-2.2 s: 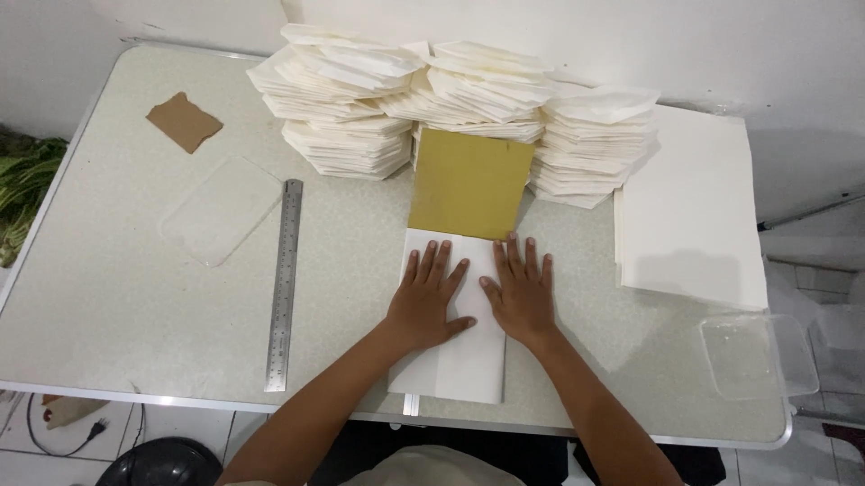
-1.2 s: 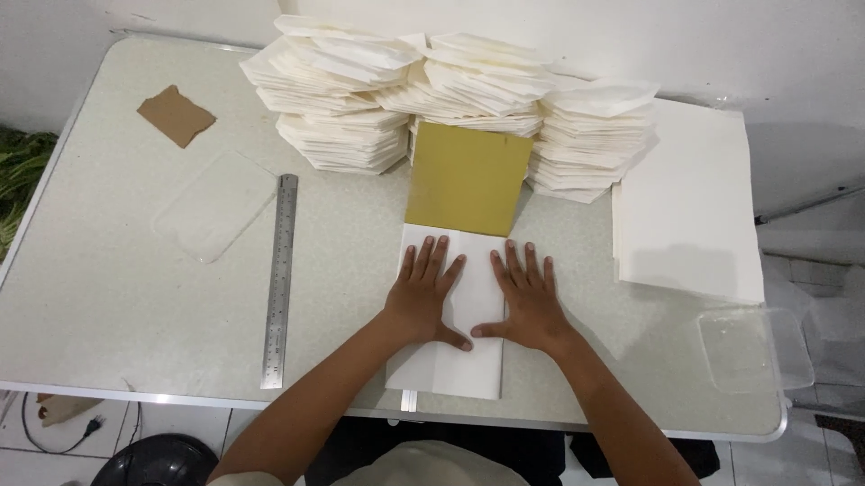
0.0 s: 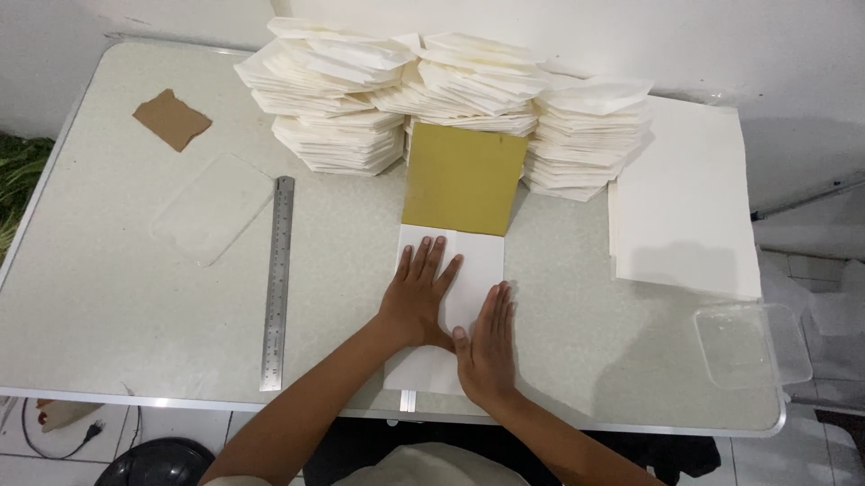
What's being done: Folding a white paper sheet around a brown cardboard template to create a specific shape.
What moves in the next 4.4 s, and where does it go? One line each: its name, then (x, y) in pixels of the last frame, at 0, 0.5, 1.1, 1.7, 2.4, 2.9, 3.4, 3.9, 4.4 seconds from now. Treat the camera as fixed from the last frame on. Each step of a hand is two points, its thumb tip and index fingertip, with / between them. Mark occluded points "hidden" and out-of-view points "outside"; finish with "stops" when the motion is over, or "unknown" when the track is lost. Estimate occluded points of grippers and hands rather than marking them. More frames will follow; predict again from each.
left hand: (465, 349)/(460, 256) (464, 360)/(457, 256) (467, 361)/(459, 261) (421, 379)/(446, 347) (380, 363)/(374, 389) (414, 320)/(387, 220) (411, 264)/(352, 196) (415, 236)/(385, 186) (445, 282)/(437, 244)
right hand: (459, 328)/(497, 289) (456, 364)/(479, 313) (453, 276)/(475, 239) (437, 275)/(471, 237) (439, 273)/(472, 235) (440, 274)/(472, 236) (441, 273)/(472, 235) (441, 273)/(470, 235) (452, 268)/(471, 234)

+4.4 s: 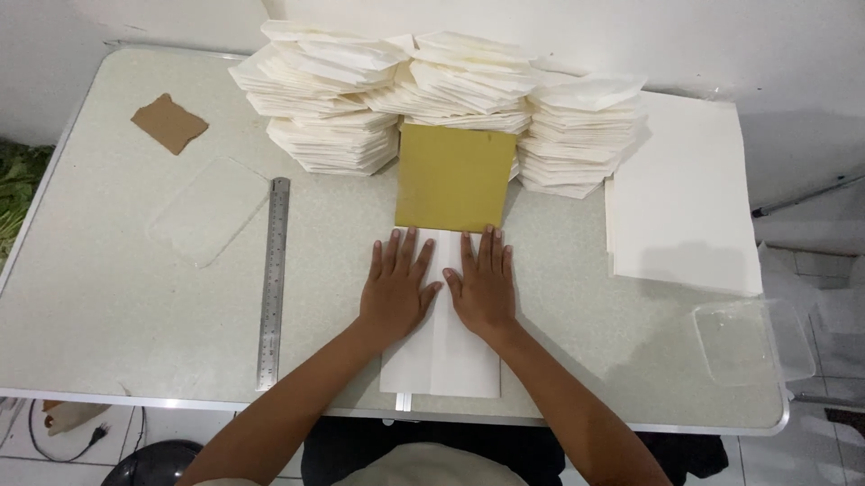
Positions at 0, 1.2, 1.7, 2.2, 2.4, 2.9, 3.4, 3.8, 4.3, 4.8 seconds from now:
white paper sheet: (443, 312) (444, 313) (444, 316) (445, 335) (450, 353) (452, 361) (450, 339) stops
brown cardboard template: (456, 180) (456, 180) (456, 180) (448, 246) (446, 260) (442, 266) (447, 246) stops
left hand: (440, 281)/(432, 244) (435, 340)/(443, 312) (425, 340)/(439, 311) (433, 352)/(440, 317) (442, 368)/(438, 326) (435, 356)/(437, 334) (434, 284)/(450, 257) stops
right hand: (446, 267)/(466, 233) (445, 399)/(448, 346) (464, 368)/(467, 328) (529, 218)/(494, 226) (469, 272)/(466, 269) (444, 306)/(457, 274) (461, 335)/(464, 317) (444, 405)/(454, 373) (444, 407)/(447, 367) (429, 414)/(427, 371)

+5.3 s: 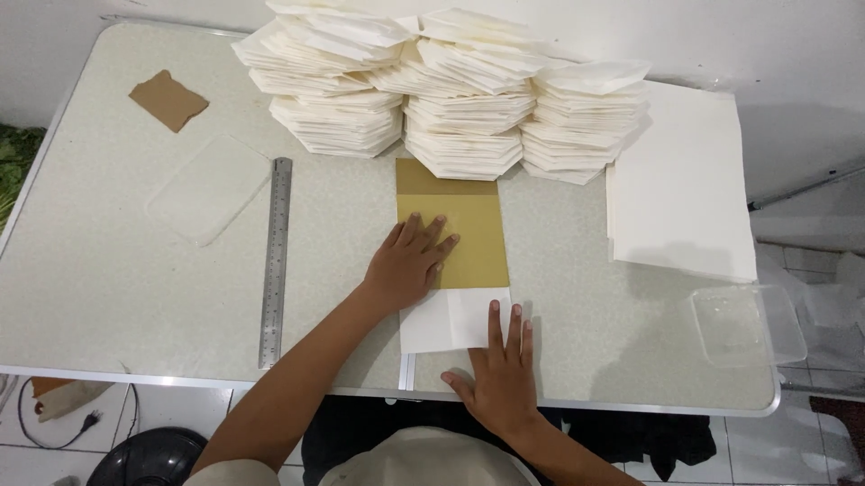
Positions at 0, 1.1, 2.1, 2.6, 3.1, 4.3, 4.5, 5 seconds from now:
left hand: (437, 263)/(454, 237) (438, 267)/(454, 240) (438, 266)/(455, 241) (437, 266)/(454, 240) (437, 266)/(454, 240) (478, 335)/(473, 278) (465, 309)/(457, 297) (466, 288)/(447, 298)
right hand: (444, 373)/(477, 359) (455, 363)/(489, 364) (435, 388)/(452, 353) (407, 398)/(436, 346) (404, 399)/(432, 350) (403, 375)/(447, 343) (405, 373)/(445, 340) (439, 355)/(452, 344)

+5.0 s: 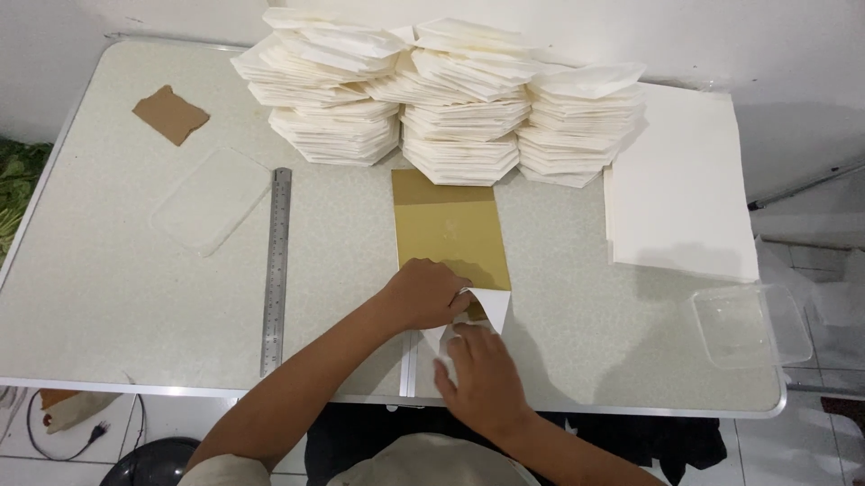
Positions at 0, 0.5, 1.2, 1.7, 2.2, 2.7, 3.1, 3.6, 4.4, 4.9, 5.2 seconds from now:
white paper sheet: (458, 317) (457, 321) (452, 314) (450, 310) (451, 305) (452, 302) (456, 301) (455, 300) (454, 301) (450, 309) (450, 309)
left hand: (465, 294)/(446, 304) (464, 292)/(444, 300) (464, 277)/(446, 287) (463, 257)/(447, 273) (458, 254)/(450, 260) (458, 250)/(453, 253) (451, 240)/(439, 245) (441, 241)/(432, 246) (448, 269)/(440, 247) (445, 270)/(437, 260) (445, 267)/(440, 256)
right hand: (439, 361)/(451, 350) (478, 305)/(476, 264) (479, 301)/(477, 281) (473, 288)/(476, 268) (463, 284)/(473, 258) (470, 266)/(472, 267) (473, 256)/(477, 265) (477, 257)/(484, 267) (462, 270)/(472, 265) (461, 272)/(472, 274) (457, 263)/(462, 264)

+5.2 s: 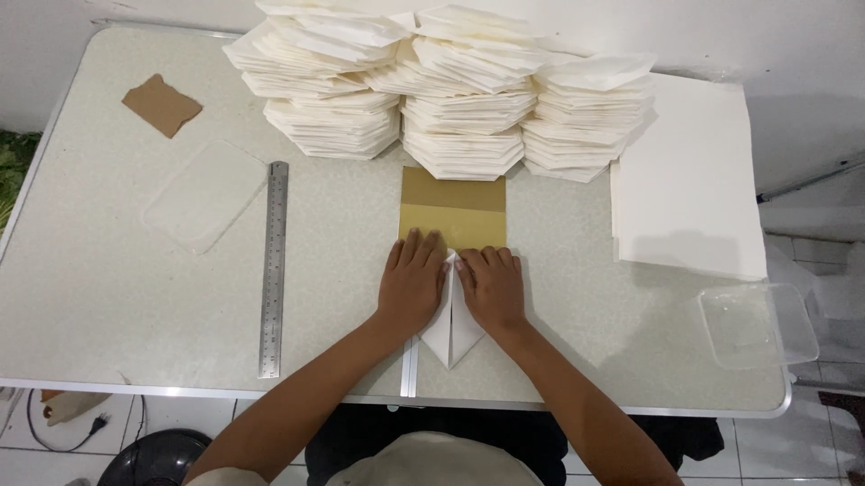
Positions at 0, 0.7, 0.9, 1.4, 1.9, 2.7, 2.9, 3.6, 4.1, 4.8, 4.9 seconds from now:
left hand: (446, 266)/(440, 254) (444, 257)/(430, 244) (446, 254)/(428, 241) (453, 247)/(428, 234) (456, 245)/(434, 217) (454, 245)/(431, 218) (454, 242)/(430, 217) (445, 251)/(423, 222) (414, 308)/(416, 237) (396, 294)/(411, 238) (395, 292)/(413, 239)
right hand: (458, 262)/(464, 262) (462, 260)/(471, 263) (465, 261)/(474, 261) (468, 261)/(485, 254) (493, 299)/(507, 286) (445, 339)/(478, 289) (437, 305)/(469, 266) (448, 255)/(462, 237) (453, 258)/(461, 240) (425, 265)/(461, 228) (433, 256)/(463, 226)

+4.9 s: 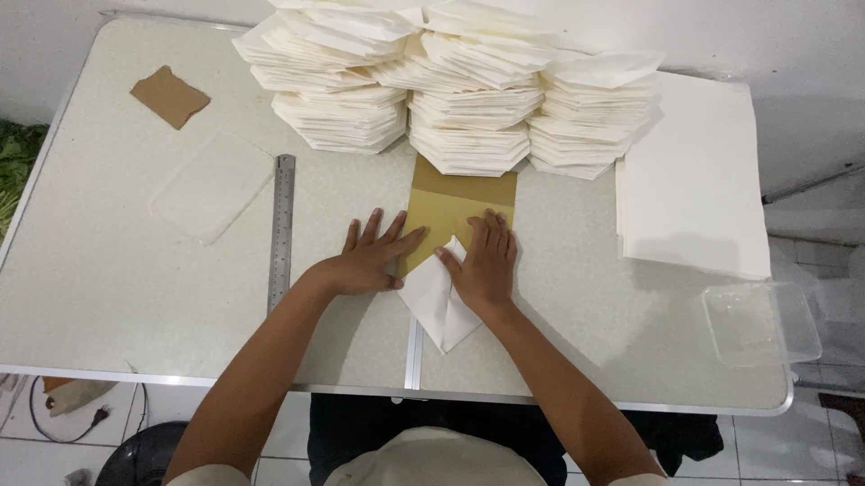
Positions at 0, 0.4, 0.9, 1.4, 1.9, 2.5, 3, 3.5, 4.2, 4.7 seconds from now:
left hand: (402, 285)/(420, 233) (399, 285)/(426, 260) (418, 281)/(428, 268) (424, 296)/(428, 267) (435, 321)/(436, 275) (453, 338)/(437, 273) (458, 336)/(435, 274) (458, 331)/(437, 275) (451, 320)/(450, 276) (458, 302)/(458, 255)
right hand: (439, 250)/(470, 221) (456, 235)/(474, 215) (421, 286)/(434, 254) (420, 338)/(425, 261) (437, 353)/(438, 268) (460, 313)/(466, 284) (463, 314)/(458, 296) (458, 304)/(455, 297) (462, 306)/(463, 278) (466, 281)/(465, 246)

